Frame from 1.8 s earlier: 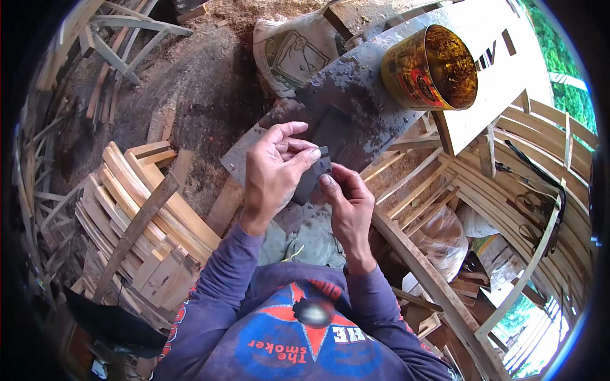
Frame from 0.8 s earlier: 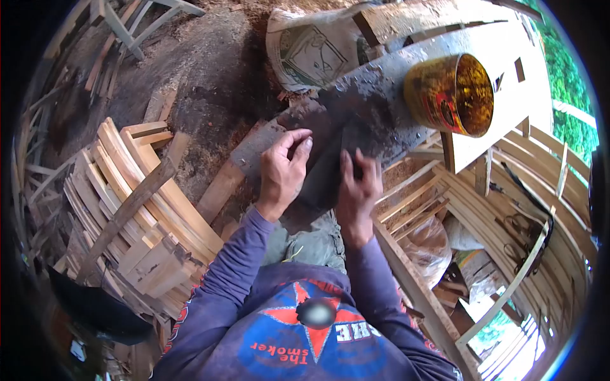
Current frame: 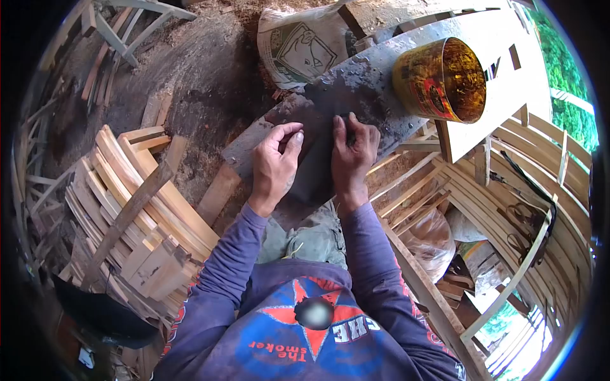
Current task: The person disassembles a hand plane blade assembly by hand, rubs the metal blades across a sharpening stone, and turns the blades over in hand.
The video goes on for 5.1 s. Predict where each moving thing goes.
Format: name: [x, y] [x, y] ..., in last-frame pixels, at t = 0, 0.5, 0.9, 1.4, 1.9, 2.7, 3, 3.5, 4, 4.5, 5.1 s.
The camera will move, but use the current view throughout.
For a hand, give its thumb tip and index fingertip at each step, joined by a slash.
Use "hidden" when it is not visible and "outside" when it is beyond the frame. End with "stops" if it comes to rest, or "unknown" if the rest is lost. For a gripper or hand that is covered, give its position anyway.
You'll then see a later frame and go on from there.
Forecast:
metal plane blade assembly: [343, 119] [337, 145] [343, 130] [383, 179] [404, 214] [392, 211] [391, 215] [404, 256] [394, 281] [361, 298] [362, 293]
left hand: [300, 135]/[300, 127] [294, 136]/[294, 128] [295, 138]/[296, 129] [373, 169]/[372, 138] [396, 198]/[392, 164] [409, 229]/[397, 166] [408, 235]/[397, 166] [424, 266]/[422, 208] [406, 300]/[408, 233] [360, 322]/[367, 241] [359, 322]/[370, 238]
right hand: [338, 124]/[349, 119] [332, 156]/[345, 149] [339, 137]/[349, 133] [386, 189]/[372, 180] [403, 224]/[391, 221] [403, 209]/[391, 211] [405, 214]/[391, 214] [414, 252]/[402, 241] [410, 278]/[396, 265] [385, 293]/[370, 281] [384, 285]/[372, 276]

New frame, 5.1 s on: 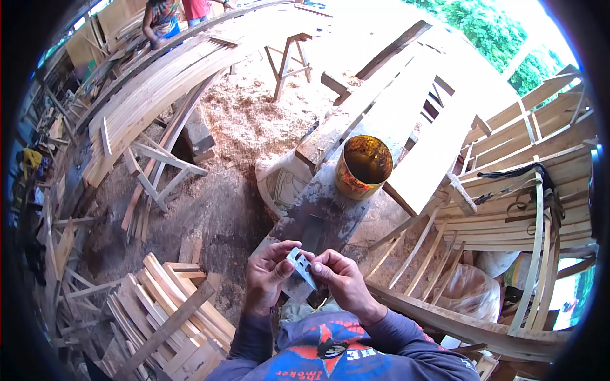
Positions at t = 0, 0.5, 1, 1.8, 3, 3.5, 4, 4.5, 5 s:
metal plane blade assembly: [302, 268] [309, 264] [315, 262] [316, 265] [310, 251] [342, 206] [384, 166] [409, 150] [411, 149]
left hand: [289, 263]/[295, 242] [310, 282]/[302, 233] [328, 283]/[307, 232] [333, 292]/[307, 234] [320, 259]/[299, 222] [344, 211]/[322, 192] [379, 165]/[364, 152] [405, 148]/[390, 138] [408, 152]/[397, 139]
right hand: [315, 265]/[312, 266] [323, 263]/[319, 264] [330, 261]/[324, 263] [332, 263]/[325, 264] [324, 248]/[320, 252] [354, 202]/[352, 212] [401, 178]/[392, 178] [425, 162]/[419, 160] [426, 157]/[422, 157]

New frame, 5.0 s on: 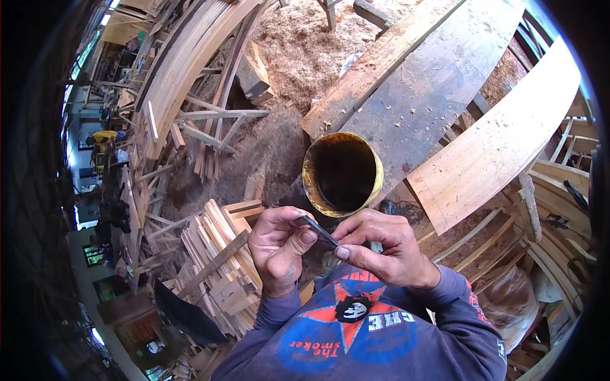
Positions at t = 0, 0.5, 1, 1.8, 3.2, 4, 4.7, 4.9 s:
metal plane blade assembly: [318, 231] [330, 261] [313, 265] [333, 261] [273, 286] [233, 278] [293, 235] [290, 236]
left hand: [311, 234]/[294, 212] [320, 249]/[317, 230] [305, 254]/[304, 231] [318, 246]/[323, 226] [264, 275]/[274, 261] [225, 274]/[232, 265] [269, 243]/[268, 236] [283, 251]/[285, 236]
right hand: [342, 252]/[342, 247] [338, 215]/[339, 222] [330, 252]/[332, 256] [323, 272]/[346, 263] [290, 260]/[303, 280] [236, 289]/[249, 302] [293, 240]/[295, 232] [293, 239]/[293, 232]

